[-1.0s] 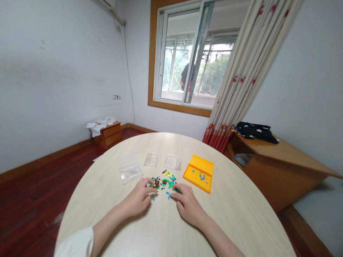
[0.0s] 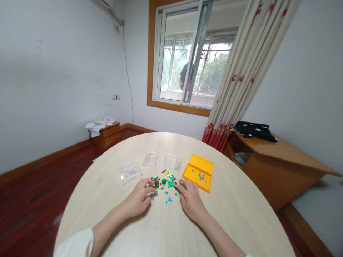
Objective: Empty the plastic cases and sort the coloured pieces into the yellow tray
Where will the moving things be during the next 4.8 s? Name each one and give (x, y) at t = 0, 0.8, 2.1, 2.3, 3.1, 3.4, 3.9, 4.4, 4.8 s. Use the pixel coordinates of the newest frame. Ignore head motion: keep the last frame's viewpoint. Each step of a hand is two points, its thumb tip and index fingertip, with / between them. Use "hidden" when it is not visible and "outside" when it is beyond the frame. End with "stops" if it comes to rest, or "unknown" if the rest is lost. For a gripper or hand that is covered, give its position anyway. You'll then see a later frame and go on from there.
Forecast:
left hand: (147, 197)/(158, 195) (146, 192)/(152, 197) (153, 199)/(159, 203) (143, 186)/(150, 187) (141, 186)/(144, 193) (140, 185)/(144, 190) (137, 185)/(143, 190) (135, 186)/(137, 192) (137, 184)/(139, 191)
right hand: (183, 193)/(174, 186) (177, 204)/(168, 204) (167, 192)/(163, 183) (167, 192)/(164, 186) (168, 192)/(165, 184) (165, 195)/(162, 183) (169, 193)/(164, 188) (174, 192)/(167, 190) (166, 189)/(163, 180)

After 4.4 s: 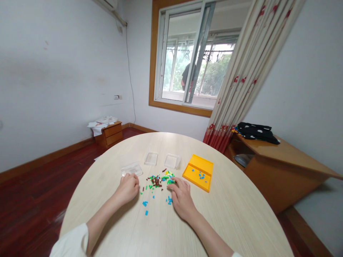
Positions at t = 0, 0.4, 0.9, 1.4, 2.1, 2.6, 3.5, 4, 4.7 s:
left hand: (136, 184)/(138, 190) (138, 182)/(140, 189) (141, 187)/(146, 190) (156, 198)/(161, 193) (155, 189)/(158, 185) (157, 190)/(160, 182) (161, 197)/(165, 196) (158, 191)/(162, 187) (152, 180)/(153, 178)
right hand: (174, 191)/(167, 188) (166, 187)/(163, 179) (172, 188)/(166, 186) (172, 191)/(165, 189) (173, 193)/(162, 187) (172, 193)/(163, 191) (177, 190)/(169, 186) (174, 192)/(165, 189) (173, 193)/(163, 188)

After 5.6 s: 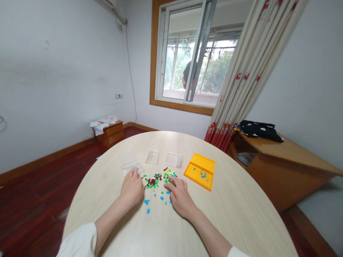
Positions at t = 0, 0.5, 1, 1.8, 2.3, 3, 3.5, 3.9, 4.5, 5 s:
left hand: (142, 183)/(141, 183) (145, 188)/(151, 192) (155, 176)/(158, 175) (157, 176)/(159, 175) (157, 177)/(158, 179) (157, 181)/(159, 185) (157, 181)/(159, 183) (161, 185)/(164, 186) (162, 192)/(166, 194) (162, 193)/(163, 197)

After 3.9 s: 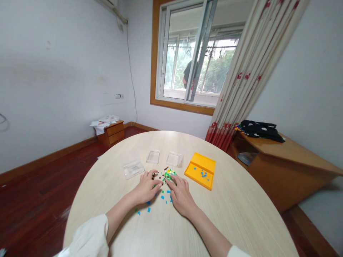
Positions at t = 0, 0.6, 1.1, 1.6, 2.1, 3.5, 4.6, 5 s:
small green piece: (136, 210) (136, 210) (136, 210) (136, 210) (136, 210) (136, 210) (138, 208) (149, 188)
left hand: (161, 184)/(164, 185) (162, 191)/(166, 193) (162, 191)/(164, 196) (153, 192)/(163, 196) (147, 185)/(156, 189) (144, 189)/(150, 195) (122, 225)/(138, 210) (142, 200)/(148, 194)

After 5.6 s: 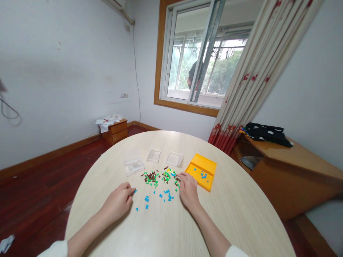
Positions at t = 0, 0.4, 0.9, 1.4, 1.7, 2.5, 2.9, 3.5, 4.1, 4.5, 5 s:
blue rectangular piece: (147, 207) (154, 205) stops
left hand: (128, 196)/(135, 195) (142, 209)/(151, 210) (165, 186)/(171, 184) (160, 183)/(165, 180) (161, 185)/(166, 183) (162, 187)/(170, 183) (161, 186)/(167, 184) stops
right hand: (182, 181)/(175, 177) (178, 184)/(172, 174) (177, 184)/(171, 177) (179, 183)/(173, 177) (178, 184)/(171, 178) (180, 183)/(175, 175) (179, 184)/(172, 179) (179, 185)/(171, 180) (177, 187)/(171, 188) (177, 182)/(172, 174) (177, 185)/(171, 186)

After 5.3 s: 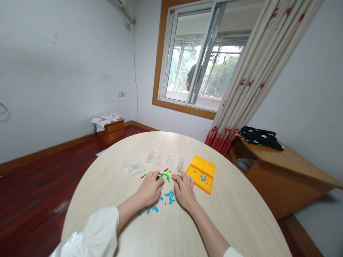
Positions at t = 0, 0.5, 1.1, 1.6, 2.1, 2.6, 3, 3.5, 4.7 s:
left hand: (160, 186)/(165, 185) (159, 186)/(165, 184) (159, 186)/(165, 184) (159, 186)/(165, 183) (159, 186)/(165, 183) (158, 185)/(164, 183) (157, 185)/(163, 183) (153, 180)/(159, 181) (144, 175)/(144, 180)
right hand: (177, 183)/(171, 177) (174, 180)/(171, 173) (172, 181)/(169, 173) (173, 180)/(171, 173) (171, 178)/(171, 171) (174, 177)/(170, 178) (176, 184)/(171, 186) (178, 187)/(173, 191) (188, 191)/(182, 193)

